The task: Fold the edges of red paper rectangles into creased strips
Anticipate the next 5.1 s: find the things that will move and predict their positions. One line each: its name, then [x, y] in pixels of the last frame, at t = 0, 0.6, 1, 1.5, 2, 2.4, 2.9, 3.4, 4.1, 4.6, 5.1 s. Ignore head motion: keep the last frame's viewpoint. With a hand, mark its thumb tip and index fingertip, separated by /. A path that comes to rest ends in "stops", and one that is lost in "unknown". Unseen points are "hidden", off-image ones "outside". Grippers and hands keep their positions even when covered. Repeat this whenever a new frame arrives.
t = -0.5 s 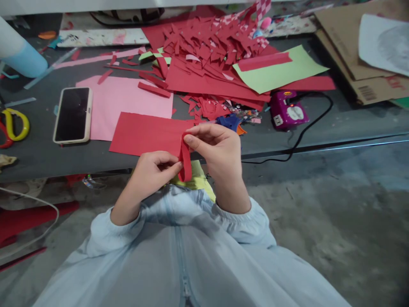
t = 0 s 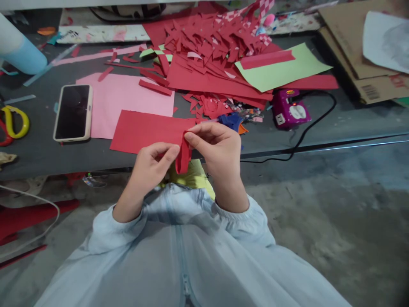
narrow folded red paper strip: [184, 153] [194, 140] [195, 140] [187, 140] [158, 133] [147, 104] [153, 93] stops
red paper rectangle: [151, 134] [151, 134] [151, 134] [151, 134] [151, 134] [151, 134] [151, 134] [154, 138] [146, 135] [138, 133] [138, 159]
left hand: [182, 146]/[182, 154] [195, 161]/[192, 168] [193, 161]/[189, 168] [171, 150]/[167, 157] [133, 136]/[133, 145] [114, 136]/[117, 129] [106, 144]/[113, 140] [122, 150]/[127, 146] [157, 165]/[159, 155] [121, 154]/[127, 151] [100, 160]/[96, 154]
right hand: [184, 135]/[189, 135] [199, 117]/[205, 122] [205, 117]/[209, 120] [207, 130]/[214, 121] [179, 126]/[173, 128] [163, 101]/[154, 99] [173, 102]/[173, 96] [187, 159]/[191, 154] [165, 160]/[168, 161] [187, 143]/[186, 128] [182, 145]/[174, 143]

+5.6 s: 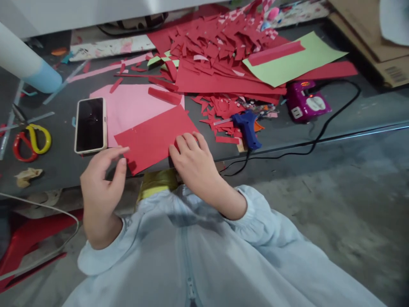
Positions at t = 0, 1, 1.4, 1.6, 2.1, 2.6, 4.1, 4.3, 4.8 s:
red paper rectangle: [157, 138] [160, 138] [162, 139] [165, 143] [167, 142] [167, 142] [169, 142] stops
left hand: [122, 161]/[126, 150] [152, 172]/[146, 156] [152, 173]/[145, 157] [150, 173]/[149, 166] [146, 169]/[149, 166] [162, 188]/[158, 169] [158, 186]/[151, 171] stops
right hand: [176, 154]/[172, 153] [177, 162]/[171, 158] [173, 164]/[171, 151] [176, 169]/[174, 157] [163, 163]/[165, 164] [163, 158]/[169, 161] [158, 161]/[163, 163] stops

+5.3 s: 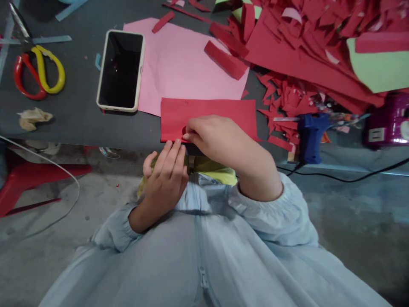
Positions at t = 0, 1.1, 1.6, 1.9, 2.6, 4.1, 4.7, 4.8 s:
left hand: [184, 169]/[187, 148] [185, 166]/[189, 143] [184, 166]/[186, 147] [182, 166]/[188, 142] [182, 166]/[187, 141] [182, 166]/[186, 144] [178, 165]/[183, 138] [179, 164]/[183, 138]
right hand: [188, 133]/[189, 138] [187, 126]/[191, 129] [186, 126]/[190, 128] [186, 127]/[190, 129] [187, 127]/[189, 129] [177, 128]/[180, 132] [191, 129]/[198, 132] [203, 128]/[211, 133]

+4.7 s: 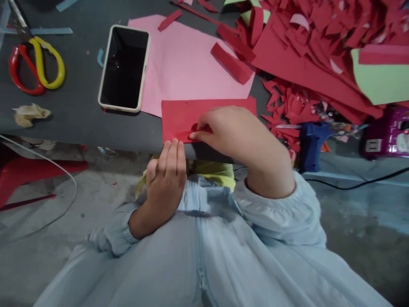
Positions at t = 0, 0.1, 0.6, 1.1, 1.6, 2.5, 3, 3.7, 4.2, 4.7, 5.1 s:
red paper rectangle: [209, 119] [208, 120] [209, 119] [209, 119] [209, 119] [221, 130] [229, 112] stops
left hand: [180, 168]/[188, 142] [181, 167]/[187, 142] [187, 166]/[190, 141] [188, 166]/[190, 138] [202, 169]/[204, 142] [212, 141]/[183, 113] [221, 133]/[204, 108] [213, 120]/[193, 94] [219, 130]/[193, 93] [225, 134]/[196, 91] [228, 136]/[198, 90]
right hand: [194, 132]/[201, 135] [206, 132]/[213, 137] [230, 132]/[233, 139] [228, 130]/[230, 139] [228, 131]/[230, 137] [238, 158]/[239, 154] [245, 144]/[242, 143] [241, 146]/[232, 144] [239, 148]/[231, 146] [258, 171]/[242, 151] [247, 178]/[232, 155]

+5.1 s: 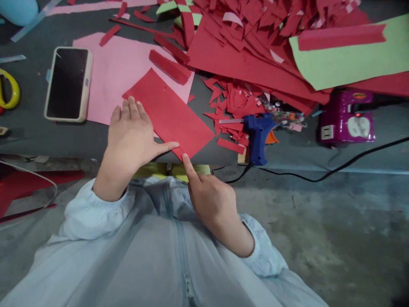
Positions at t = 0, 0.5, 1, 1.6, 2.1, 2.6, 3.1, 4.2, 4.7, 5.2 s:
right hand: [199, 180]/[184, 158] [194, 169]/[186, 155] [186, 161]/[185, 140] [187, 164]/[183, 144] [192, 182]/[186, 184] [196, 165]/[191, 145] [211, 168]/[195, 153] [196, 169]/[179, 156] [198, 172]/[179, 156] [188, 167]/[176, 153]

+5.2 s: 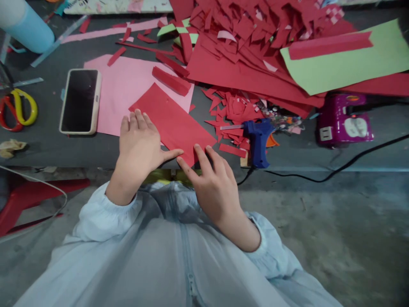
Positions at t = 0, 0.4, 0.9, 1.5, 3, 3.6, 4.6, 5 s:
left hand: [176, 149]/[145, 113] [171, 145]/[147, 113] [147, 124]/[141, 117] [145, 126]/[144, 117] [175, 175]/[186, 158] [176, 174]/[185, 157] [160, 162]/[169, 147] [138, 139]/[145, 125]
right hand: [194, 172]/[181, 159] [196, 172]/[180, 159] [197, 173]/[182, 161] [198, 175]/[181, 162] [213, 177]/[195, 163] [204, 181]/[190, 169] [203, 180]/[185, 169] [205, 181]/[185, 168]

